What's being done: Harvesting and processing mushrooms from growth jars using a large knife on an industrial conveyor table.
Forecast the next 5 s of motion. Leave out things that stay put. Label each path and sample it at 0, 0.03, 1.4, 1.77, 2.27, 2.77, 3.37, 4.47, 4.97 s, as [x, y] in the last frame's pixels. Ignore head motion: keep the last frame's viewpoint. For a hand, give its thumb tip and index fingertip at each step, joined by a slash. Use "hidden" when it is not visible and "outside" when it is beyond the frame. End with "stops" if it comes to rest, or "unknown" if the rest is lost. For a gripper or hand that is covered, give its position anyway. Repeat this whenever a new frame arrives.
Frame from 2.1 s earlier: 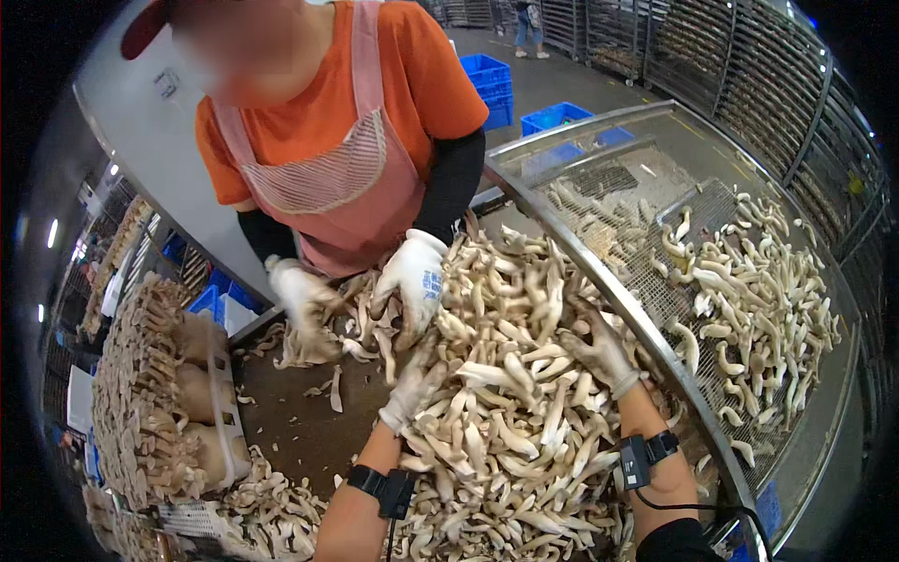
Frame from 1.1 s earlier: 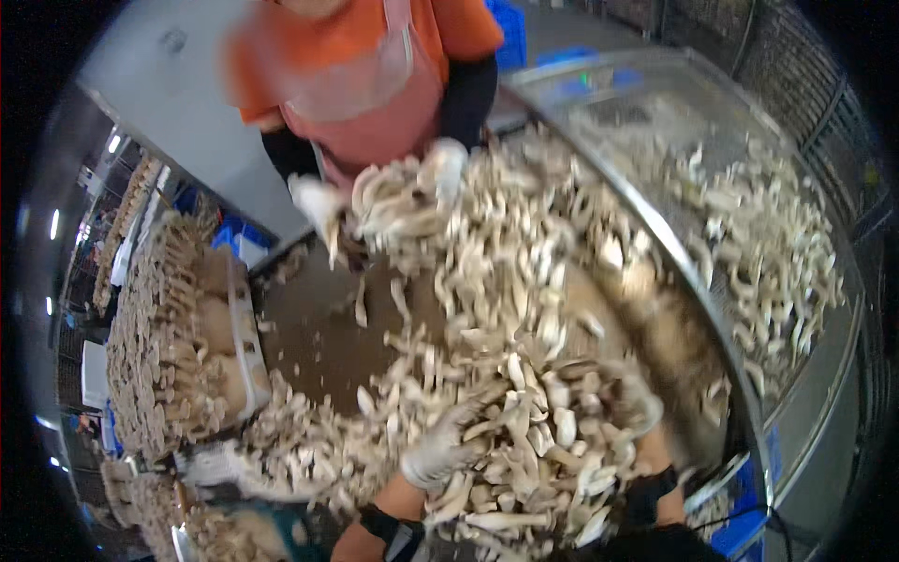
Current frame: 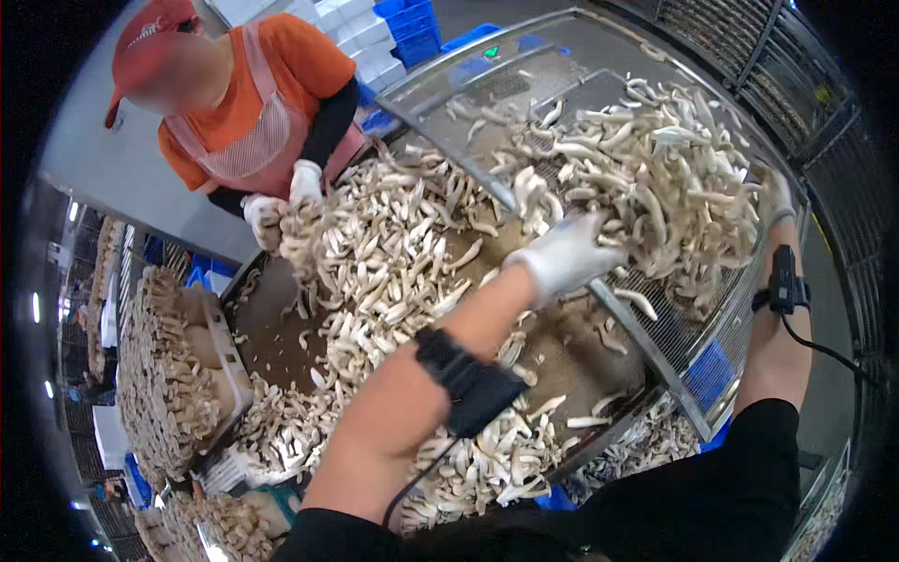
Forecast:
double handful of cut mushrooms: hidden hidden [419, 386] [400, 392] [421, 415] [556, 298] [670, 221] hidden hidden
left hand: [613, 262]/[588, 223] [604, 279]/[583, 238] [371, 389]/[315, 330] [407, 412]/[377, 344] [433, 432]/[408, 382] [562, 395]/[561, 265] [403, 399]/[380, 355] [354, 362]/[335, 321] [369, 324]/[370, 309]
right hand: [744, 170]/[737, 161] [761, 172]/[755, 165] [538, 368]/[532, 322] [418, 421]/[413, 357] [423, 443]/[414, 396] [561, 321]/[567, 273] [687, 284]/[698, 247] [478, 319]/[501, 301] [559, 392]/[569, 364]

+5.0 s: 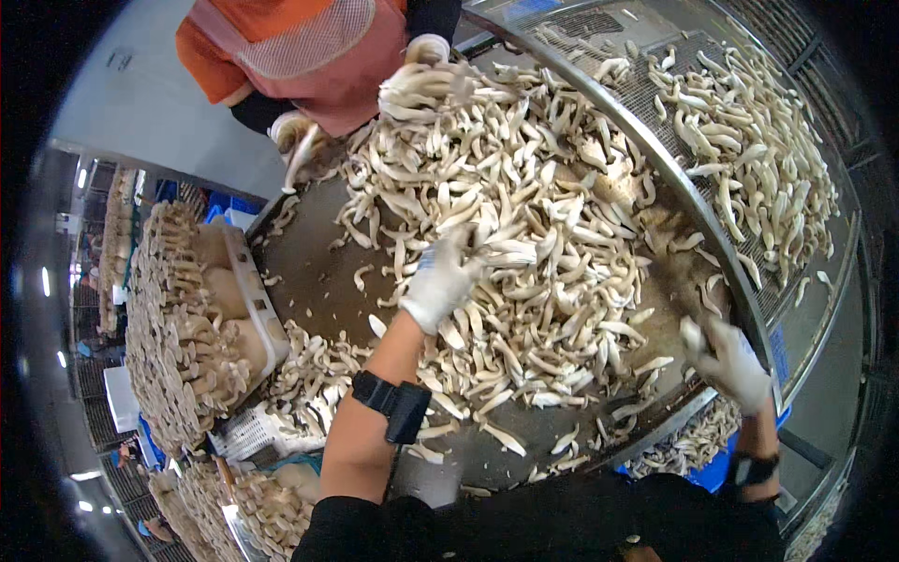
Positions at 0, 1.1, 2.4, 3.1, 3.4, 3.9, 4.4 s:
double handful of cut mushrooms: hidden hidden hidden [511, 465] [505, 455] [579, 419] hidden
left hand: [486, 257]/[484, 238] [512, 281]/[496, 247] [518, 433]/[507, 384] [495, 504]/[462, 449] [514, 488]/[483, 431] [594, 451]/[588, 402] [622, 374]/[609, 276]
right hand: [690, 359]/[697, 331] [515, 295]/[527, 246] [547, 425]/[536, 372] [565, 494]/[544, 440] [532, 486]/[510, 434] [593, 449]/[592, 376] [812, 320]/[817, 275]

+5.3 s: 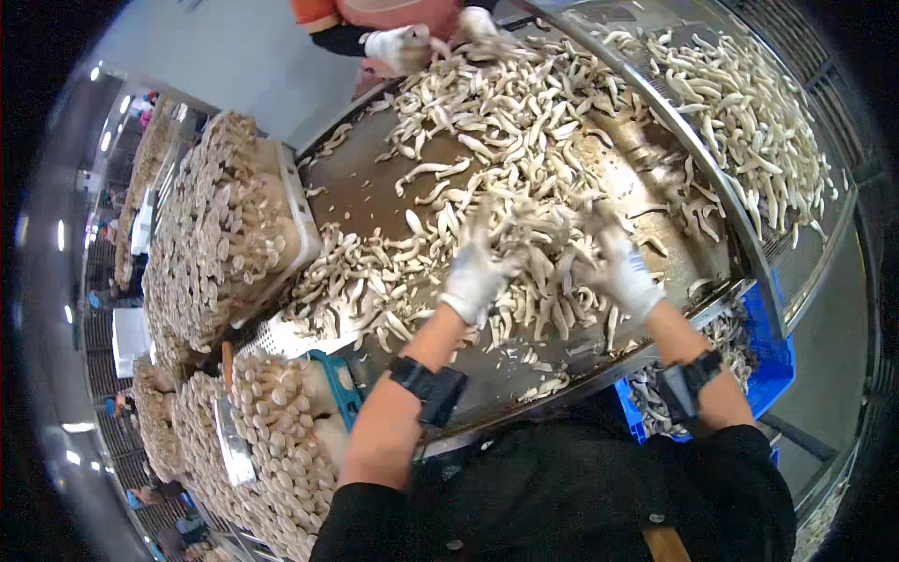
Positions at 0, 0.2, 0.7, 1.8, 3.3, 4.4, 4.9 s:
double handful of cut mushrooms: hidden hidden [534, 292] [519, 370] hidden hidden hidden
handful of cut mushrooms: hidden hidden hidden hidden hidden [634, 269] [757, 187]
left hand: [534, 258]/[483, 196] [482, 206]/[449, 172] [541, 316]/[535, 273] [491, 398]/[461, 353] [474, 369]/[459, 365] [563, 263]/[554, 242] [564, 289]/[557, 260]
right hand: [583, 267]/[585, 217] [670, 233]/[686, 218] [547, 322]/[546, 288] [557, 408]/[565, 345] [645, 251]/[658, 233] [636, 287]/[637, 269] [745, 195]/[729, 179]

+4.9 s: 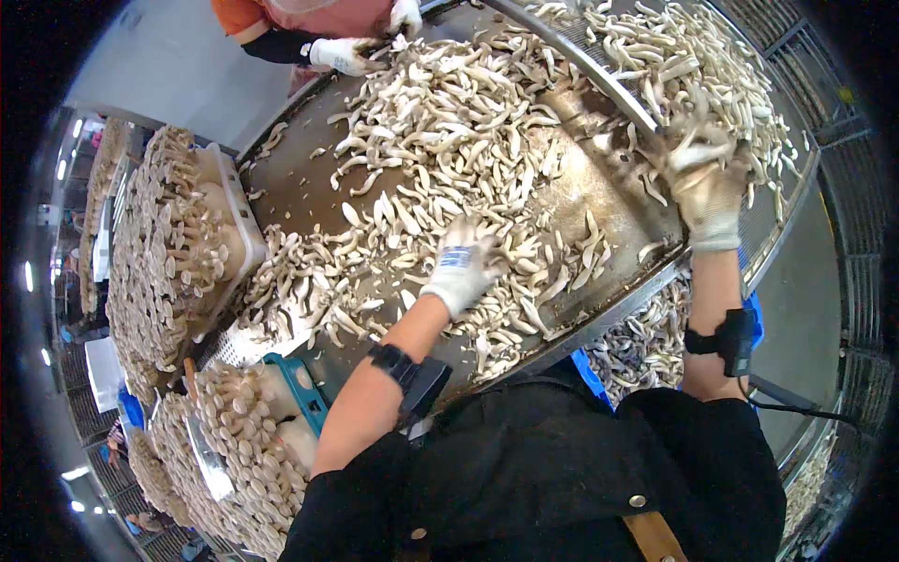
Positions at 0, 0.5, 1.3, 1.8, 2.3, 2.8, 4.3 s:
handful of cut mushrooms: hidden [562, 298] [687, 161] hidden hidden hidden hidden
handful of cut mushrooms: hidden hidden hidden [552, 284] [546, 271] [539, 268] [455, 295]
left hand: [504, 266]/[495, 238] [458, 282]/[451, 269] [495, 335]/[504, 309] [459, 319]/[459, 306] [459, 316]/[449, 289] [402, 316]/[401, 301] [440, 368]/[435, 354]
right hand: [685, 156]/[667, 142] [563, 306]/[569, 298] [633, 196]/[627, 185] [544, 292]/[550, 278] [550, 255]/[541, 260] [529, 282]/[530, 269] [465, 318]/[458, 311]

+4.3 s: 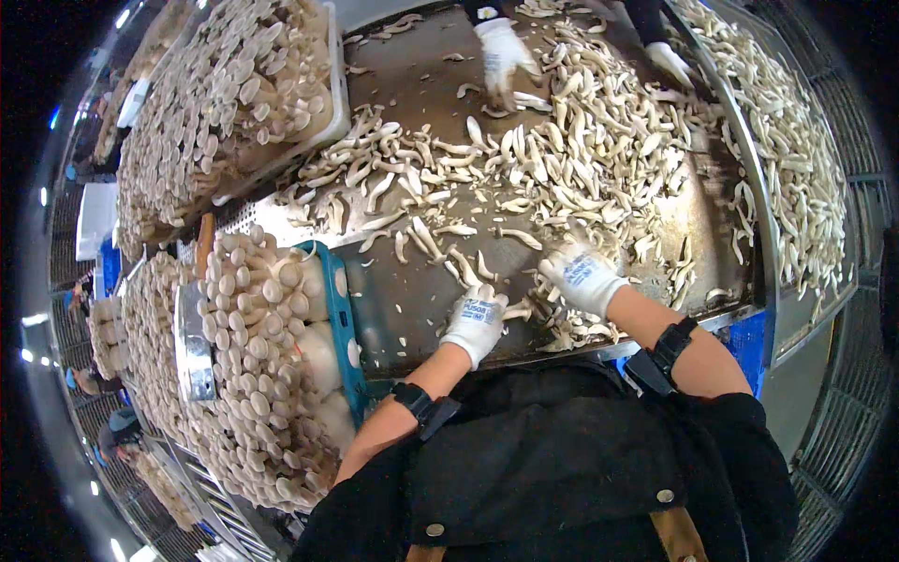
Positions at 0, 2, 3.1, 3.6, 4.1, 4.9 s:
handful of cut mushrooms: hidden hidden [612, 267] [575, 269] [765, 231] hidden
left hand: [499, 321]/[500, 306] [480, 282]/[463, 258] [595, 263]/[590, 235] [570, 274]/[577, 255] [542, 281]/[545, 271] [540, 304]/[545, 286]
right hand: [554, 282]/[549, 272] [671, 246]/[686, 241] [624, 282]/[620, 259] [576, 284]/[576, 263] [751, 246]/[750, 229] [598, 219]/[598, 209]

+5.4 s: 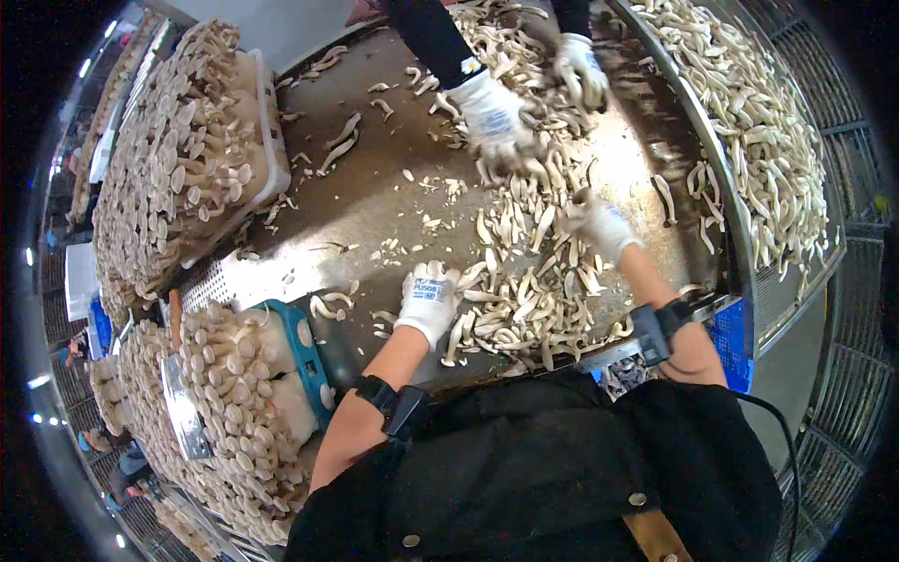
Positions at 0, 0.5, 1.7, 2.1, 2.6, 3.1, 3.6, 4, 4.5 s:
handful of cut mushrooms: [577, 211] [606, 202] [757, 184] hidden hidden hidden hidden hidden hidden
small bunch of cut mushrooms: hidden hidden hidden [606, 142] [575, 163] [597, 160] [575, 158] [489, 157] [492, 193]
small bunch of dark-capped mushrooms: hidden hidden hidden [549, 181] [538, 175] [459, 215] [473, 158] [434, 203] [455, 235]
left hand: [457, 295]/[451, 278] [551, 250]/[533, 236] [572, 202]/[559, 160] [550, 229]/[553, 209] [545, 195]/[543, 177] [480, 217]/[473, 205] [486, 170]/[470, 154] [439, 214]/[422, 190] [439, 222]/[456, 230]
right hand: [568, 227]/[576, 202] [593, 215]/[595, 196] [749, 174]/[734, 160] [619, 157]/[624, 145] [568, 180]/[570, 168] [592, 169]/[597, 152] [563, 172]/[570, 150] [498, 169]/[502, 156] [488, 212]/[494, 188]

